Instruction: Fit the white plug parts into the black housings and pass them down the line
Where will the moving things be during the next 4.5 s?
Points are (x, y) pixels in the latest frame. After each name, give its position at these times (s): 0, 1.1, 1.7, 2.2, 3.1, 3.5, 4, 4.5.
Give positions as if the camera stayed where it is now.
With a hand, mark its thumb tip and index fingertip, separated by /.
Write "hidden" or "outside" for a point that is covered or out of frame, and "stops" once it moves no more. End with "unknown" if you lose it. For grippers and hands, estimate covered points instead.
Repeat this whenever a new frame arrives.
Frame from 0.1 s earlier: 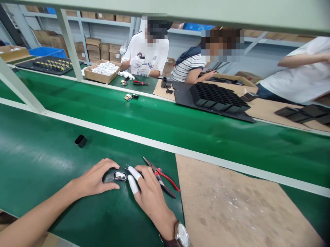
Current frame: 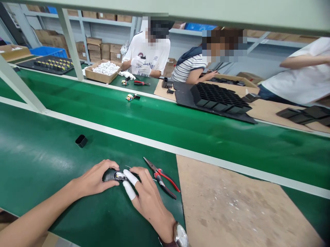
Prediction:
black housing with white plug insert: (120, 176) (124, 178) (116, 162) (151, 177) (191, 139) stops
metal tweezers: (138, 172) (134, 171) (134, 171) (132, 170) (131, 166) (128, 172) (128, 170) (137, 168)
left hand: (116, 183)/(119, 169) (118, 180)/(120, 174) (107, 151)/(107, 151) (115, 156)/(113, 147) (130, 154)/(125, 158) (127, 160)/(121, 170) (123, 159)/(118, 164) (114, 154)/(112, 160)
right hand: (130, 181)/(125, 170) (132, 180)/(130, 171) (140, 176)/(132, 166) (140, 178)/(132, 171) (137, 176)/(131, 175) (136, 180)/(129, 182) (137, 175)/(133, 170) (142, 174)/(136, 169)

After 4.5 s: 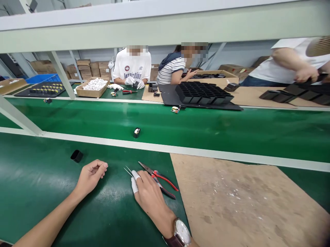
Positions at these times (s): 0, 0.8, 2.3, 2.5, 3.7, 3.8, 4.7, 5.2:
left hand: (107, 164)/(107, 170) (112, 174)/(113, 175) (106, 169)/(109, 170) (109, 172)/(112, 172) (106, 168)/(109, 170) (107, 169)/(109, 170) (110, 173)/(114, 172) (106, 170)/(114, 159)
right hand: (138, 180)/(131, 176) (137, 183)/(130, 176) (141, 182)/(132, 174) (144, 183)/(136, 178) (145, 185)/(137, 183) (145, 185)/(137, 184) (145, 181)/(138, 182) (136, 181)/(131, 179)

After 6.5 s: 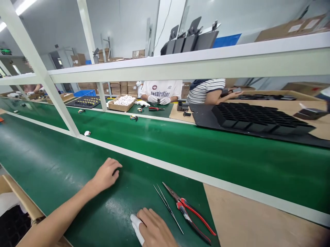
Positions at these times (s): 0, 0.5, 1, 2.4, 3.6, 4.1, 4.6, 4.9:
black plastic housing: (105, 159) (105, 159) (105, 159) (105, 159) (119, 179) (123, 182) (126, 186) (128, 193)
white plug part with circuit board: (87, 133) (87, 133) (105, 133) (139, 193) (139, 190) (139, 189) (143, 187) (146, 186)
left hand: (115, 169)/(122, 167) (110, 145)/(109, 138) (107, 133)/(104, 129) (135, 206)/(142, 188) (121, 173)/(121, 166) (124, 190)/(128, 170) (129, 194)/(131, 171) (128, 206)/(135, 183)

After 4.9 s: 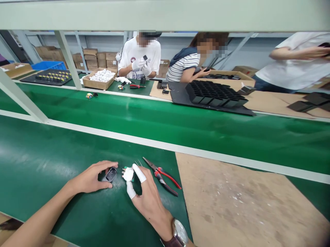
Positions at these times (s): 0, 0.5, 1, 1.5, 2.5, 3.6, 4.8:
black plastic housing: (111, 174) (115, 177) (116, 177) (116, 177) (115, 179) (116, 180) (118, 179)
white plug part with circuit board: (128, 174) (122, 179) (122, 179) (122, 179) (118, 177) stops
metal tweezers: (141, 167) (141, 167) (141, 167) (141, 167) (141, 167) (141, 167) (128, 173)
left hand: (112, 185)/(118, 164) (117, 182)/(122, 167) (118, 182)/(123, 168) (118, 182)/(123, 169) (119, 185)/(123, 171) (118, 183)/(124, 171) (117, 181)/(121, 164)
right hand: (133, 179)/(132, 164) (129, 185)/(127, 170) (127, 185)/(125, 170) (126, 185)/(123, 170) (125, 186)/(121, 178) (128, 183)/(122, 175) (138, 182)/(130, 176)

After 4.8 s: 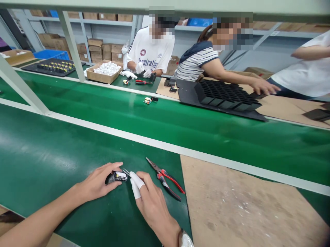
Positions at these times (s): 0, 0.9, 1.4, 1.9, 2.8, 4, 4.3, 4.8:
left hand: (118, 180)/(123, 164) (118, 182)/(124, 165) (118, 180)/(122, 164) (113, 174)/(118, 162) (115, 176)/(120, 164) (118, 180)/(123, 167) stops
right hand: (140, 184)/(132, 177) (139, 187)/(131, 189) (140, 187)/(134, 191) (142, 183)/(135, 184) (143, 184)/(137, 188) (140, 187)/(132, 184) (140, 188)/(133, 189) (139, 188)/(130, 186)

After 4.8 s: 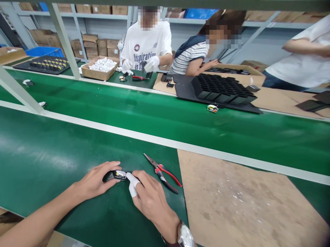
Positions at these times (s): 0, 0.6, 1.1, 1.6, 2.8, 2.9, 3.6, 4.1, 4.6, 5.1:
black plastic housing: (119, 176) (116, 169) (118, 171) (119, 171) (119, 173) (120, 175) (117, 176) (121, 178) (122, 178) (123, 175)
white plug part with circuit board: (120, 175) (117, 168) (119, 170) (121, 171) (120, 173) (121, 174) (120, 176) (122, 177) (123, 178) (123, 174)
metal tweezers: (131, 175) (131, 172) (131, 172) (131, 173) (134, 172) (137, 169) (141, 171) stops
left hand: (117, 178)/(120, 162) (111, 172)/(116, 160) (112, 173)/(119, 163) (114, 175)/(121, 165) (116, 177)/(120, 165) (116, 178)/(121, 168) (118, 181)/(120, 169) (117, 181)/(121, 171) (118, 180)/(122, 172) (117, 176)/(121, 176)
right hand: (137, 183)/(129, 182) (139, 180)/(133, 182) (140, 183)/(135, 187) (141, 184)/(135, 188) (141, 177)/(134, 174) (144, 175)/(136, 173) (128, 183)/(120, 175) (127, 184)/(122, 174) (128, 183)/(126, 177) (130, 182)/(127, 175)

